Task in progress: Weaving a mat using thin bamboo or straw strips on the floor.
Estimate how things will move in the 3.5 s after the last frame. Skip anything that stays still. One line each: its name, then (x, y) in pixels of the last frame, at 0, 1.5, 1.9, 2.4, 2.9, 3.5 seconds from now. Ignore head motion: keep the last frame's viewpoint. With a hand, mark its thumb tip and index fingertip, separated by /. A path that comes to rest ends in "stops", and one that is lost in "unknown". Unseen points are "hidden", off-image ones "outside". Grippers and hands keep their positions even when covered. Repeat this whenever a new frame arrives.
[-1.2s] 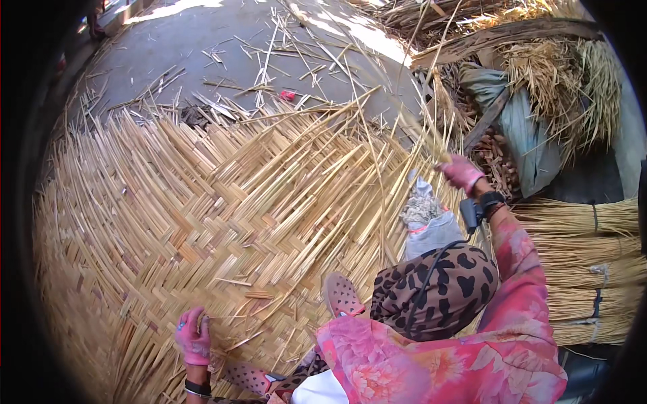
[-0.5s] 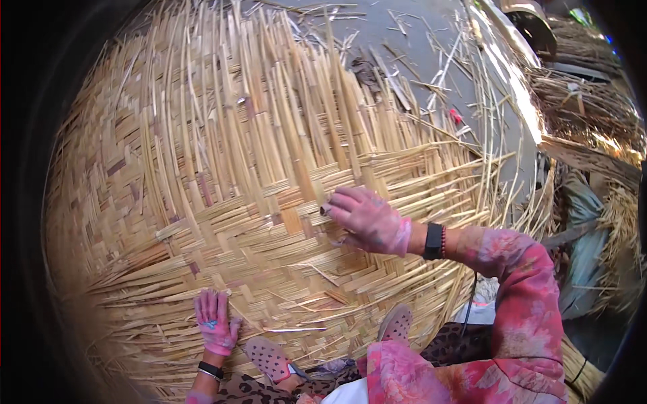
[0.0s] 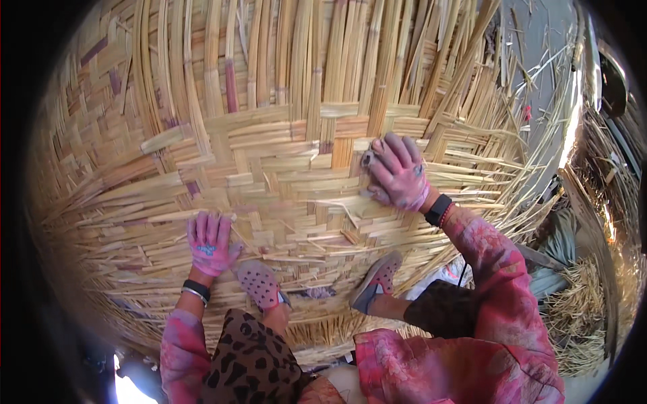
left hand: (234, 245)/(218, 217) outside outside outside outside unknown

